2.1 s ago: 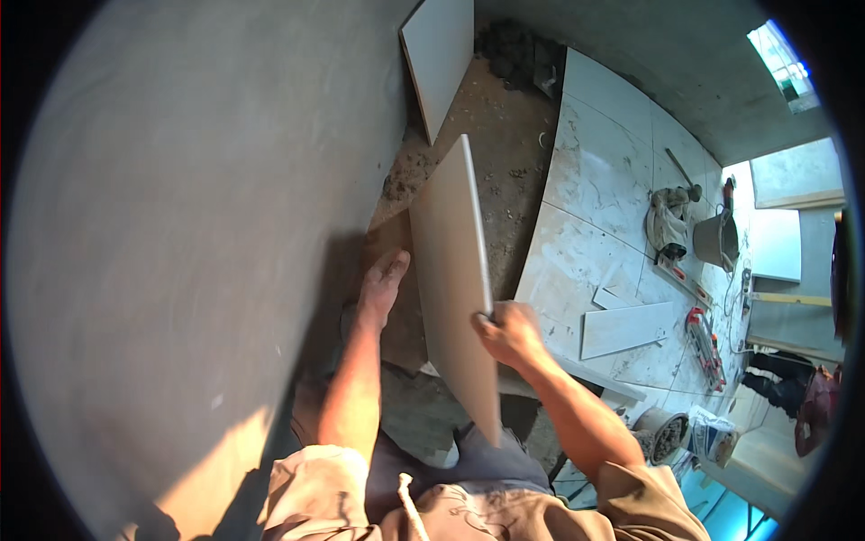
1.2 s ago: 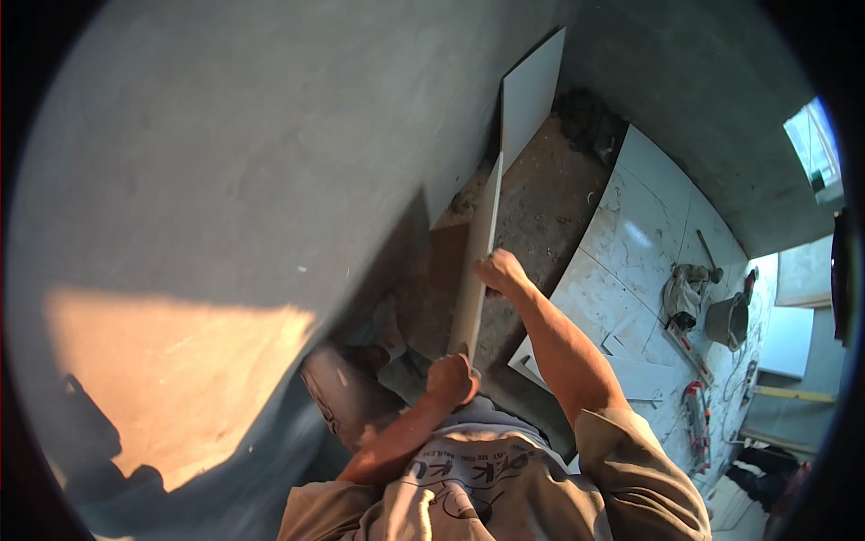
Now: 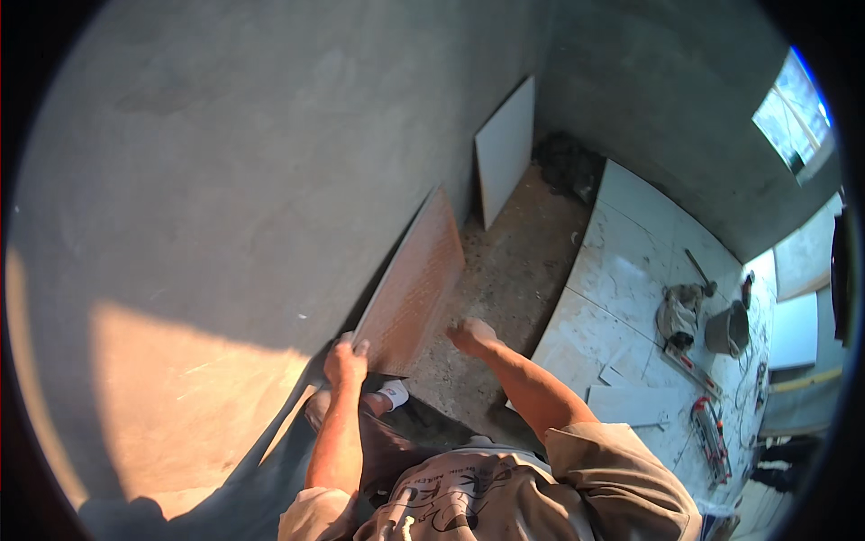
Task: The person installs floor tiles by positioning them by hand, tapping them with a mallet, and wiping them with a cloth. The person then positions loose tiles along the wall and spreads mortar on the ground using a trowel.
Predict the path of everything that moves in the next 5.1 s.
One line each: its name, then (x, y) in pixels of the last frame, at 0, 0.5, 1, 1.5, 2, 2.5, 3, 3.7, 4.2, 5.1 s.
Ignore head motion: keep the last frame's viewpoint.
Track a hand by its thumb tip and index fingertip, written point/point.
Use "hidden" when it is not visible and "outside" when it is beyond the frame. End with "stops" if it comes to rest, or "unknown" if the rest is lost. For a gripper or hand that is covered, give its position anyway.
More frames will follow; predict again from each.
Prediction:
large white square tile: (506, 149) (506, 149) (506, 149) (506, 149) (506, 149) (506, 149) (506, 149) (501, 144) (506, 139) (536, 169)
left hand: (364, 345)/(350, 335) (346, 351)/(335, 358) (338, 337)/(333, 342) (326, 337)/(334, 354) (337, 354)/(338, 354) (433, 241)/(428, 248) (487, 150)/(477, 145) (487, 165)/(464, 147) (488, 159)/(469, 144) (522, 186)/(507, 191)
right hand: (448, 331)/(461, 335) (550, 419)/(554, 434) (527, 370)/(532, 385) (561, 423)/(563, 436) (576, 430)/(577, 444) (568, 418)/(569, 431) (595, 288)/(592, 303) (601, 245)/(606, 256) (509, 111)/(501, 106) (543, 138)/(543, 140)

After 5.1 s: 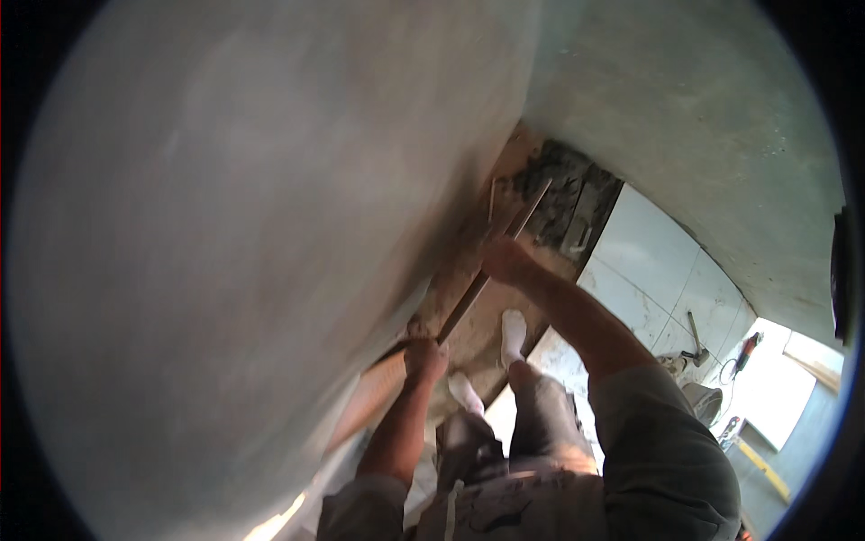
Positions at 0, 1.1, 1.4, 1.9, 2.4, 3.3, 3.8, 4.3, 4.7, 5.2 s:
large white square tile: (489, 268) (397, 411) (388, 406) (386, 392) (377, 389) stops
rectangular trowel: (585, 222) (585, 222) (585, 222) (585, 222) (585, 222) (585, 222) (585, 222) (585, 222) (579, 225) (583, 153)
left hand: (447, 346)/(431, 349) (357, 482)/(348, 480) (407, 499)/(402, 499) (407, 480)/(408, 478) (402, 471)/(403, 467) (411, 417)/(407, 406) (480, 379)/(470, 376) (502, 329)/(490, 328) (485, 296)/(465, 293) (487, 294)/(466, 297)
right hand: (488, 266)/(489, 266) (390, 433)/(389, 429) (380, 421)/(378, 415) (376, 401)/(374, 393) (391, 433)/(398, 421) (507, 416)/(508, 411) (572, 327)/(570, 330) (586, 260)/(591, 260) (584, 218)/(584, 223) (578, 162)/(591, 161)

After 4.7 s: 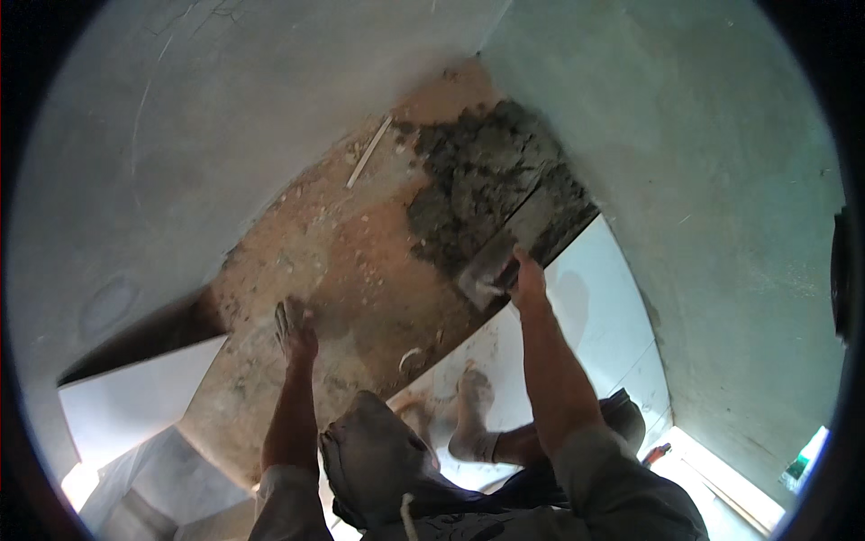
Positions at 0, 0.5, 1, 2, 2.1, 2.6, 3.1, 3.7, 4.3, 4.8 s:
rectangular trowel: (507, 254) (557, 142) (489, 240) (514, 175) (490, 192) (473, 186) hidden hidden hidden hidden
pile of dark gray mortar: (476, 180) (476, 180) (438, 191) (382, 235) (365, 242) (369, 313) stops
left hand: (312, 315)/(283, 300) (317, 313)/(284, 307) (315, 316)/(282, 310) (318, 312)/(287, 306) (320, 309)/(289, 303) (296, 295)/(294, 292) (198, 398)/(198, 380) unknown
right hand: (518, 247)/(512, 254) (549, 152)/(569, 163) (498, 235)/(497, 259) (518, 180)/(521, 202) (502, 201)/(508, 224) (480, 216)/(483, 200) (172, 500)/(179, 458) unknown

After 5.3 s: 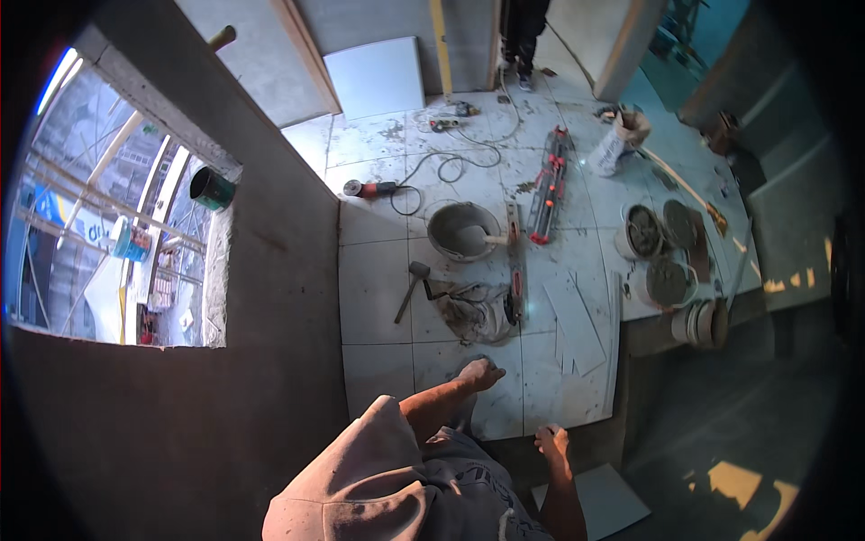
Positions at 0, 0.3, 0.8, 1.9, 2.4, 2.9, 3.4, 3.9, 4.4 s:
left hand: (504, 371)/(495, 374) (487, 324)/(480, 331) (464, 329)/(458, 326) (261, 264)/(249, 264) (236, 267)/(221, 275) stops
right hand: (543, 428)/(542, 430) (576, 400)/(574, 402) (588, 367)/(587, 371) (517, 297)/(520, 301) (362, 247)/(369, 248) (221, 259)/(224, 247) stops

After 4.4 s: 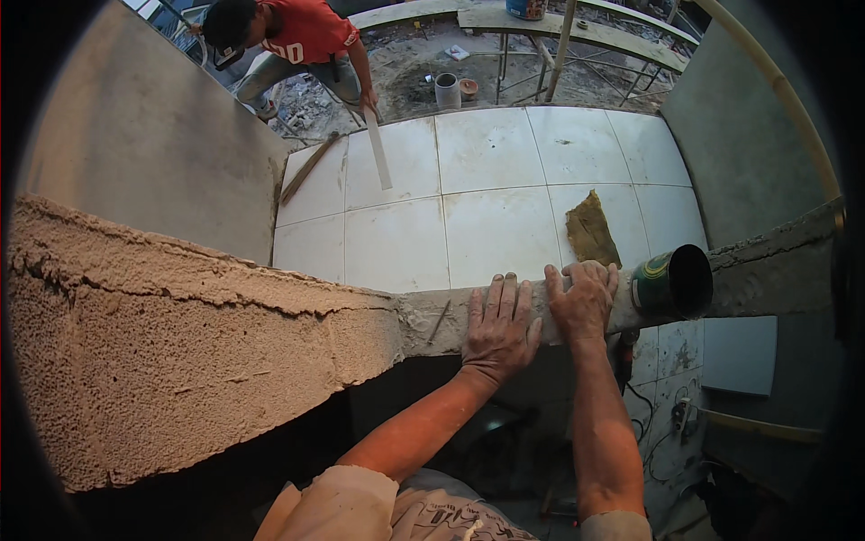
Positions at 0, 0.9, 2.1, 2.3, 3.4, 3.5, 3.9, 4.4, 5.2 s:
left hand: (536, 323)/(526, 285) (538, 322)/(528, 285) (539, 321)/(526, 283) (539, 322)/(527, 284) (543, 311)/(527, 274) (543, 311)/(527, 274) (545, 311)/(527, 274) (547, 312)/(531, 275) (536, 305)/(521, 271)

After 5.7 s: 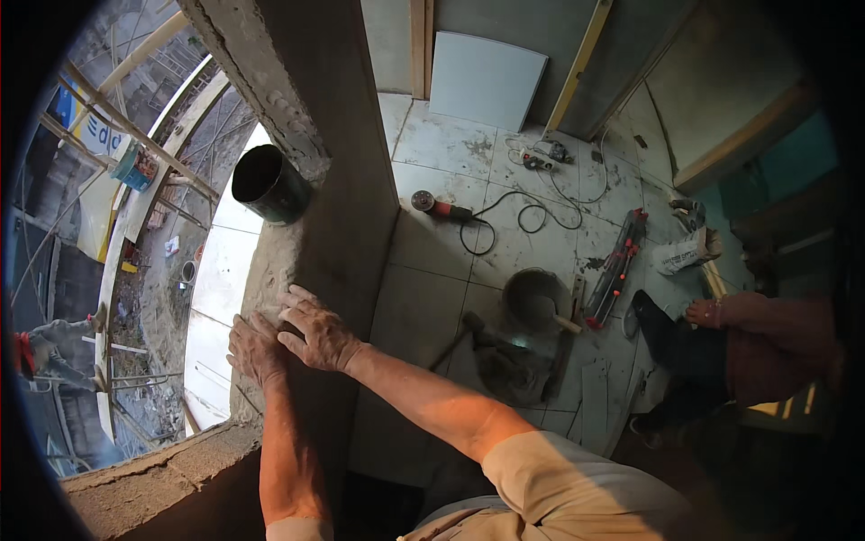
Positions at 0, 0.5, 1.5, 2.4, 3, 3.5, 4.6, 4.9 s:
left hand: (255, 314)/(234, 319) (221, 358)/(206, 354) (516, 430)/(498, 441) (550, 438)/(551, 433) (587, 407)/(579, 403) (611, 454)/(606, 449) (581, 483)/(576, 473) (578, 487)/(574, 477)
right hand: (285, 337)/(288, 313) (533, 445)/(538, 448) (547, 517)/(540, 515) outside (548, 535)/(535, 535) (475, 528)/(459, 524) outside outside

